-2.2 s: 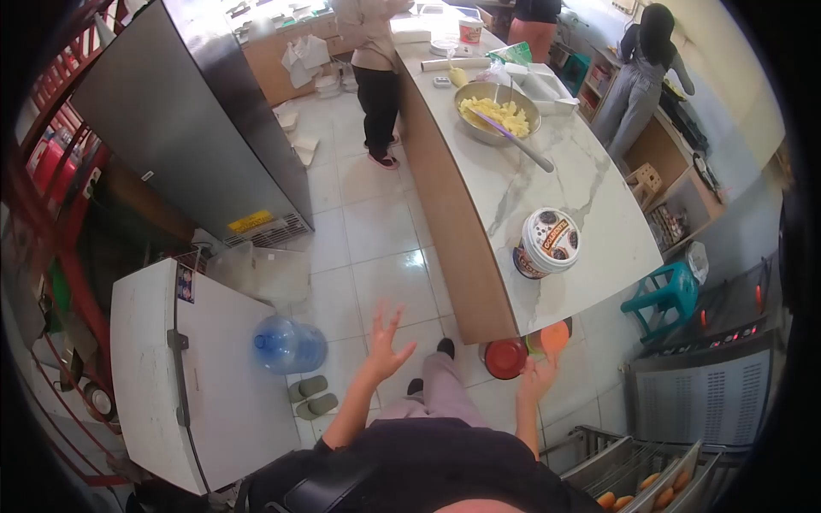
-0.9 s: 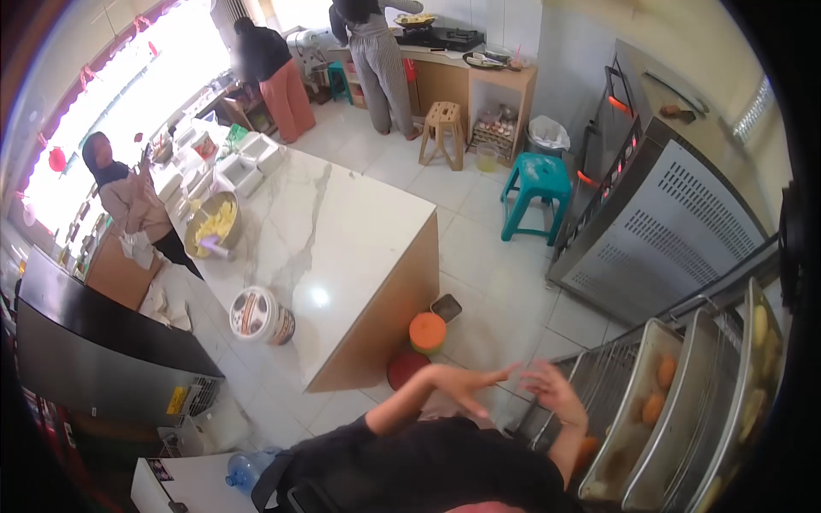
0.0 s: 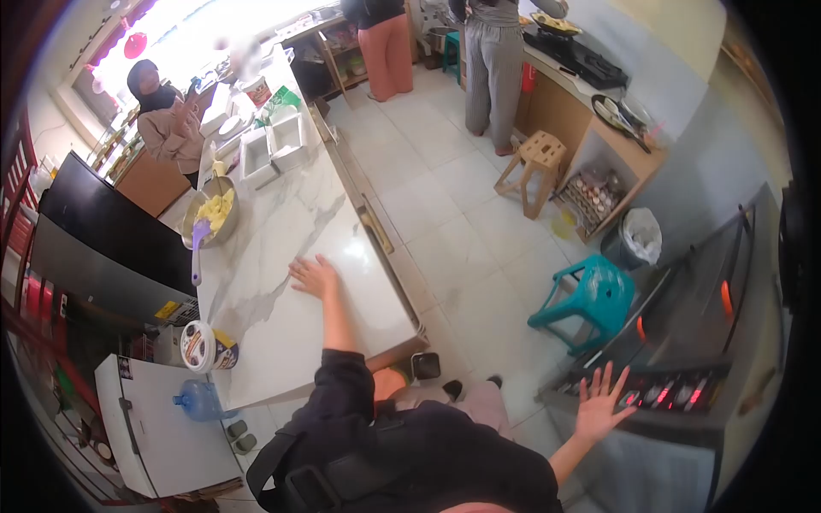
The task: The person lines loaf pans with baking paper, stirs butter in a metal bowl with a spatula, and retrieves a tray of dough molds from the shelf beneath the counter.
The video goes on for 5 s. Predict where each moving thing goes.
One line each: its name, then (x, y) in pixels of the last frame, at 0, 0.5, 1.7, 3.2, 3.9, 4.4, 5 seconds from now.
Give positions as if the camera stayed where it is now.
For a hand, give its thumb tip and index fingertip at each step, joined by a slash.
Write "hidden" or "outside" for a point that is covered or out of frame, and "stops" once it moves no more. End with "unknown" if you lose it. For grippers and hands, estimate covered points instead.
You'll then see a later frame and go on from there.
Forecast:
left hand: (320, 254)/(297, 258) (505, 189)/(478, 147) (362, 93)/(340, 101) (289, 152)/(285, 156) (283, 151)/(282, 156) (286, 153)/(284, 157) (277, 137)/(271, 138)
right hand: (639, 406)/(628, 368) (610, 189)/(608, 184) (416, 73)/(411, 74) (289, 125)/(277, 126) (281, 131)/(272, 134) stops

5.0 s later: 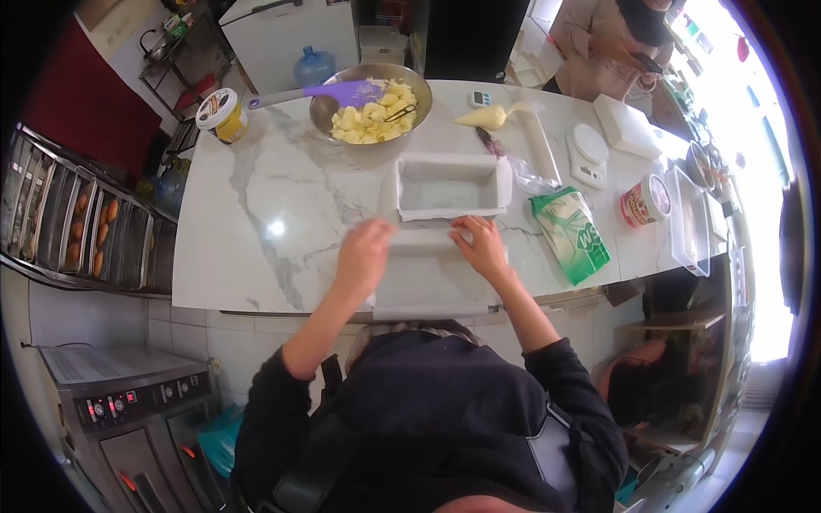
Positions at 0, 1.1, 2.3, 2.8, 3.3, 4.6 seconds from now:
smaller paper-lined loaf pan: (448, 187) (447, 191) (443, 191) (442, 194) (443, 191) (428, 183)
left hand: (386, 240)/(389, 226) (422, 201)/(421, 193) (418, 157)/(416, 154) (418, 164)/(420, 162) (419, 162)/(422, 161) (482, 208)/(466, 203)
right hand: (457, 233)/(457, 227) (479, 203)/(478, 201) (476, 165)/(475, 158) (445, 167)/(445, 165) (485, 167)/(485, 163) (494, 184)/(496, 181)

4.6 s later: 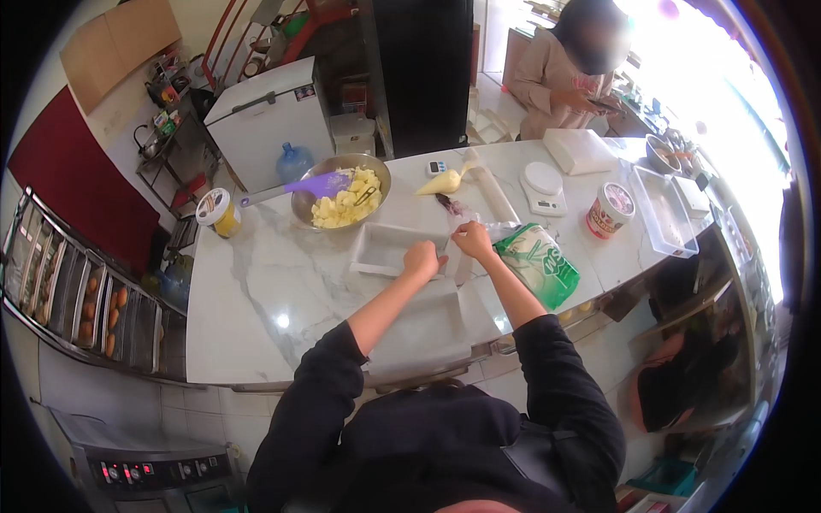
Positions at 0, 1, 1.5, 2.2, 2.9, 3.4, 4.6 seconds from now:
smaller paper-lined loaf pan: (400, 251) (418, 233) (424, 231) (428, 226) (428, 224) (431, 229) (432, 233)
left hand: (446, 262)/(432, 261) (444, 261)/(443, 263) (442, 263)/(444, 263) (429, 265)/(431, 268) (430, 264)/(432, 268) (426, 265)/(427, 267) (435, 268)/(434, 264)
right hand: (454, 239)/(456, 236) (467, 247)/(465, 250) (462, 268)/(457, 261) (445, 271)/(448, 267) (443, 269)/(446, 266) (461, 267)/(462, 263) (476, 263)/(475, 247)

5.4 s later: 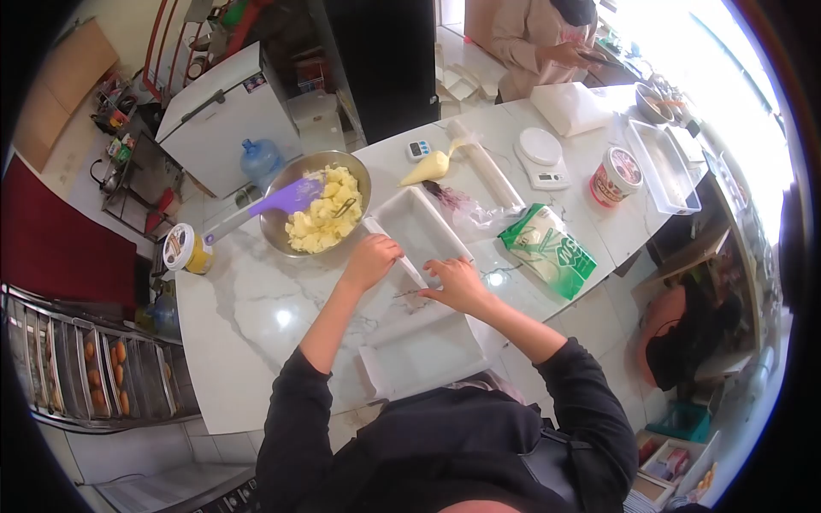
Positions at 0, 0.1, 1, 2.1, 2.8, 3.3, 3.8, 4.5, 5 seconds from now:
smaller paper-lined loaf pan: (418, 236) (420, 234) (439, 235) (439, 230) (443, 233) (440, 235) (439, 236) (439, 236) (445, 239)
left hand: (394, 257)/(400, 254) (399, 257)/(403, 255) (426, 270)/(427, 265) (443, 261)/(444, 258) (442, 264)/(443, 262) (430, 267)/(428, 265) (401, 266)/(400, 263) (411, 263)/(410, 261) (411, 260)/(409, 256)
right hand: (424, 293)/(428, 270) (427, 291)/(431, 272) (473, 281)/(475, 280) (470, 271)/(472, 272) (463, 269)/(465, 269) (456, 271)/(461, 272) (460, 270)/(463, 270) (484, 272)/(485, 270) (510, 265)/(513, 253)

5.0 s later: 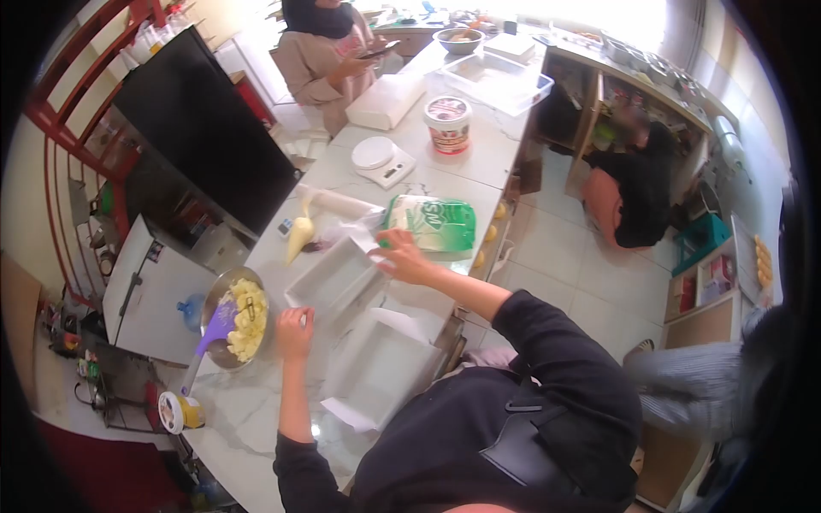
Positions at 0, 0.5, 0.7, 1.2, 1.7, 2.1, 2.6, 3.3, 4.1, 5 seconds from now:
larger paper-lined loaf pan: (378, 371) (378, 371) (378, 371) (382, 358) (392, 325) stops
left hand: (310, 313)/(307, 311) (297, 314)/(282, 301) (280, 340)/(264, 328) (328, 394)/(326, 383) (295, 321)/(282, 317) (303, 324)/(290, 318) (313, 335)/(295, 329) (202, 419)/(180, 459) (401, 352)/(344, 326) outside
right hand: (383, 263)/(377, 252) (435, 283)/(433, 272) (432, 284)/(425, 280) (409, 301)/(402, 301) (380, 244)/(379, 235) (364, 256)/(363, 250) (354, 255)/(353, 248) (572, 132)/(591, 92) (410, 384)/(365, 332) (319, 491)/(287, 480)

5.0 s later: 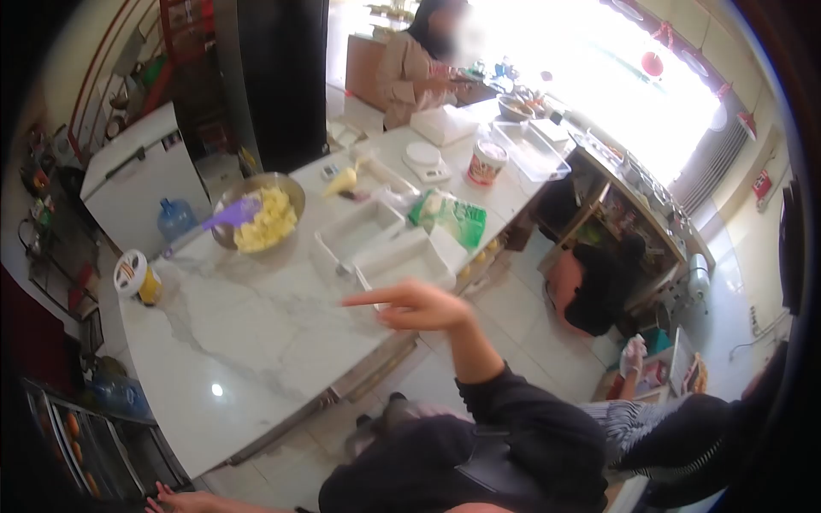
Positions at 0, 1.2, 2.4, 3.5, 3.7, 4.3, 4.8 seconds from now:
left hand: (157, 494)/(148, 507) outside unknown
right hand: (383, 318)/(350, 303) (686, 420)/(704, 406) (729, 407)/(728, 407) (708, 427)/(707, 432) (717, 368)/(717, 311) (511, 176)/(583, 134) (485, 205)/(530, 154)

